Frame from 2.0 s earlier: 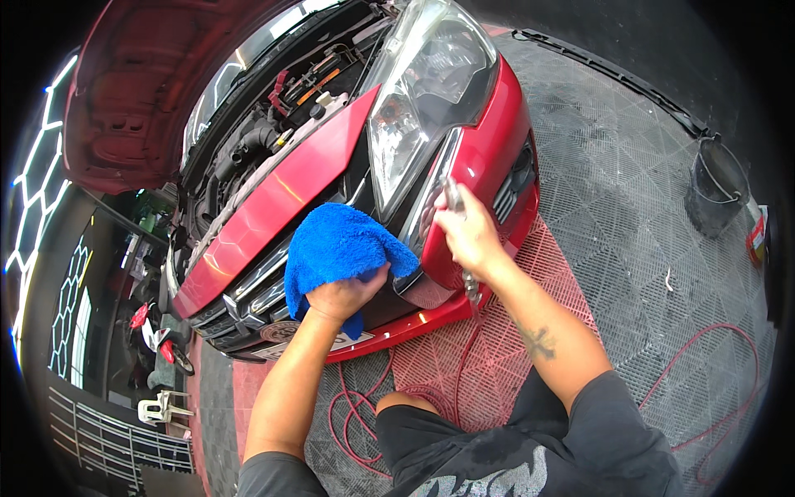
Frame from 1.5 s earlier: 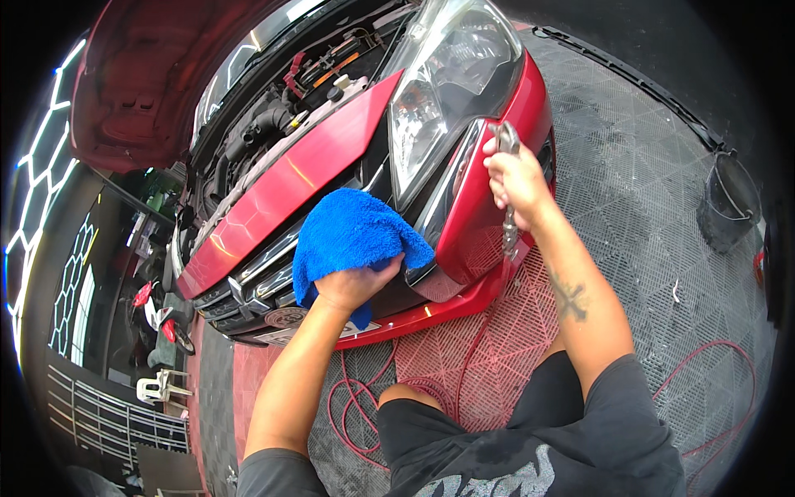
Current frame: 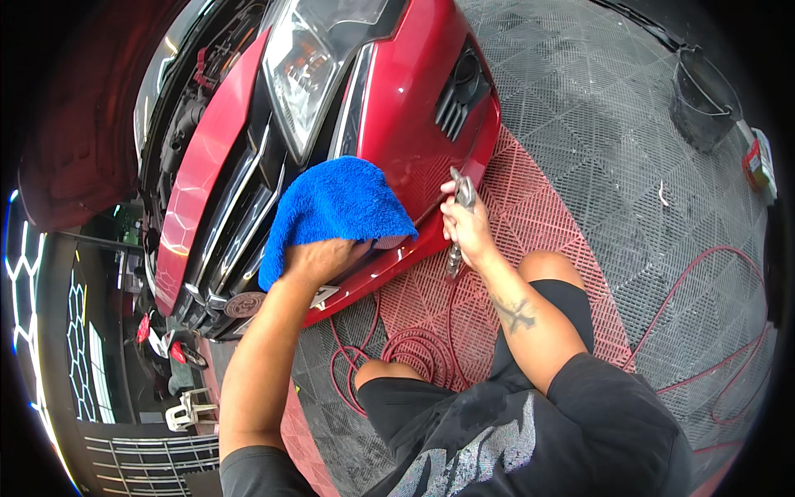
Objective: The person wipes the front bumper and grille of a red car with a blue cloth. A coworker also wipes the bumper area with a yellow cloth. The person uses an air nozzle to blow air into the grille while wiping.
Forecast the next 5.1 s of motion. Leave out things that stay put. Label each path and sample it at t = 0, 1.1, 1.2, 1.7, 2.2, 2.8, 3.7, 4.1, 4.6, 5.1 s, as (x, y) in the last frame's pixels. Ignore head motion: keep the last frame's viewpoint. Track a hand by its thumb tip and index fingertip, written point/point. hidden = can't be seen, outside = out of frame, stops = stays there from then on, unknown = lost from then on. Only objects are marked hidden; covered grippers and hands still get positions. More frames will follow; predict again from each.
blue microfiber cloth: (335, 209) (409, 305) (403, 316) (358, 373) (388, 386) (208, 379) (228, 294) (229, 296) (240, 286) (242, 285)
metal air nozzle with red hose: (461, 205) (428, 262) (395, 268) (305, 246) (261, 287) (217, 270) (196, 259) (192, 273) (191, 296) (186, 296)
left hand: (369, 238)/(368, 198) (408, 292)/(403, 278) (382, 304)/(372, 290) (311, 361)/(331, 334) (347, 375)/(384, 357) (222, 369)/(209, 359) (237, 284)/(208, 282) (235, 284)/(207, 284) (253, 275)/(223, 263) (258, 275)/(226, 262)
right hand: (443, 206)/(443, 191) (425, 273)/(422, 264) (390, 286)/(386, 276) (299, 265)/(297, 257) (263, 302)/(259, 294) (226, 287)/(221, 278) (205, 266)/(182, 252) (199, 279)/(183, 267) (194, 299)/(187, 289) (191, 299)/(185, 287)

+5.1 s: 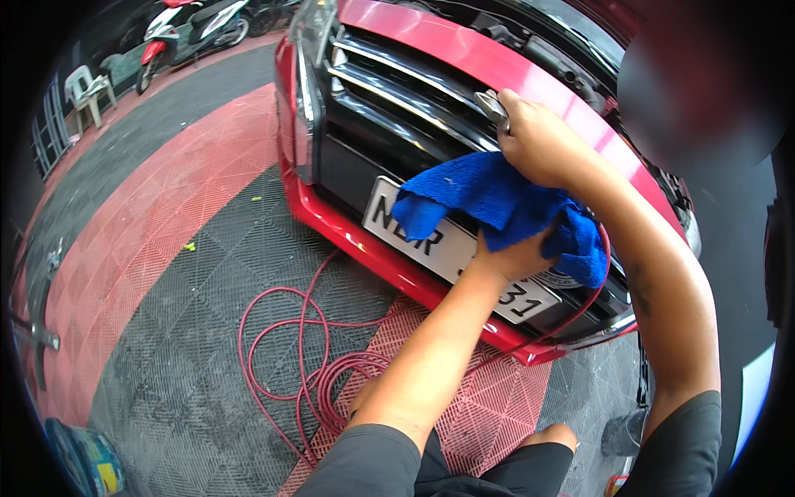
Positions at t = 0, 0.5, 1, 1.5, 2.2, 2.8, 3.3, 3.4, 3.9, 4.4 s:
blue microfiber cloth: (497, 205) (485, 201) (491, 207) (477, 199) (458, 192) (481, 199) (578, 227) (606, 250) (620, 229) (516, 415)
metal air nozzle with red hose: (496, 113) (584, 201) (635, 283) (658, 289) (651, 284) (666, 308) (660, 327) (662, 337) (646, 347) hidden
left hand: (556, 255)/(561, 206) (533, 254)/(529, 209) (507, 238)/(512, 206) (490, 222)/(499, 207) (472, 214)/(479, 205) (496, 220)/(503, 214) (589, 259)/(594, 216) (616, 286)/(631, 246) (613, 267)/(631, 235) (496, 394)/(517, 400)
right hand: (509, 133)/(513, 117) (589, 223)/(590, 195) (632, 289)/(641, 285) (647, 293)/(650, 288) (647, 293)/(648, 286) (667, 299)/(668, 290) (656, 331)/(656, 319) (655, 343)/(656, 329) (639, 359)/(641, 335) (505, 421)/(512, 390)

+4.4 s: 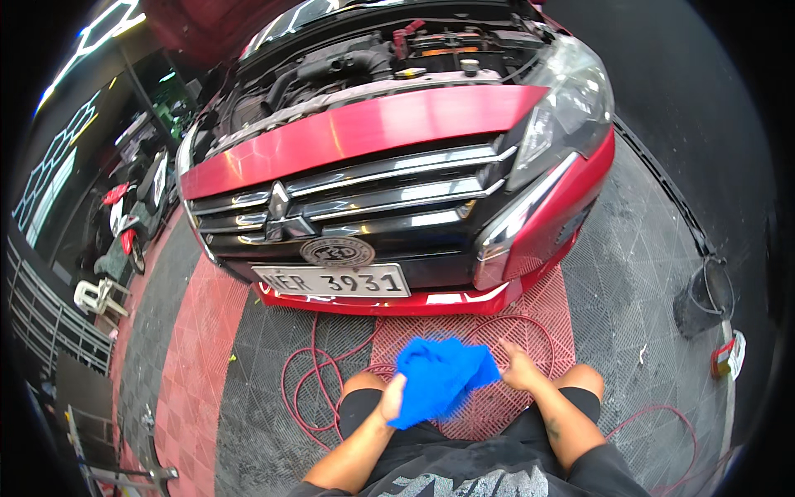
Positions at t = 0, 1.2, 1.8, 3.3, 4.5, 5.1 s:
blue microfiber cloth: (441, 376) (492, 391) (505, 357) (433, 378) (471, 373) (401, 383)
left hand: (407, 365)/(431, 363) (459, 381)/(462, 363) (425, 368)/(424, 347) (399, 339)/(440, 349) (430, 356)/(445, 352) (349, 332)/(393, 300)
right hand: (491, 378)/(492, 345) (514, 394)/(508, 374) (560, 373)/(562, 358) (394, 446)/(410, 436) (439, 433)/(448, 422) (426, 486)/(426, 471)

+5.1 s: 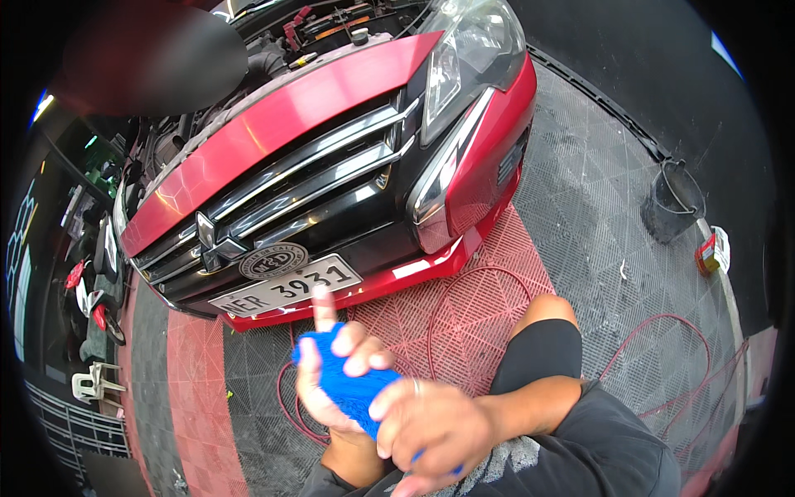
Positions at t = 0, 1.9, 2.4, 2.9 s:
blue microfiber cloth: (354, 383) (378, 392) (408, 371) (421, 374)
left hand: (293, 343)/(325, 297) (306, 397)/(330, 385) (422, 495)/(424, 451) (458, 403)/(456, 396)
right hand: (413, 484)/(408, 468) (474, 486)/(485, 481) (387, 278)/(351, 280) (393, 363)/(384, 367)

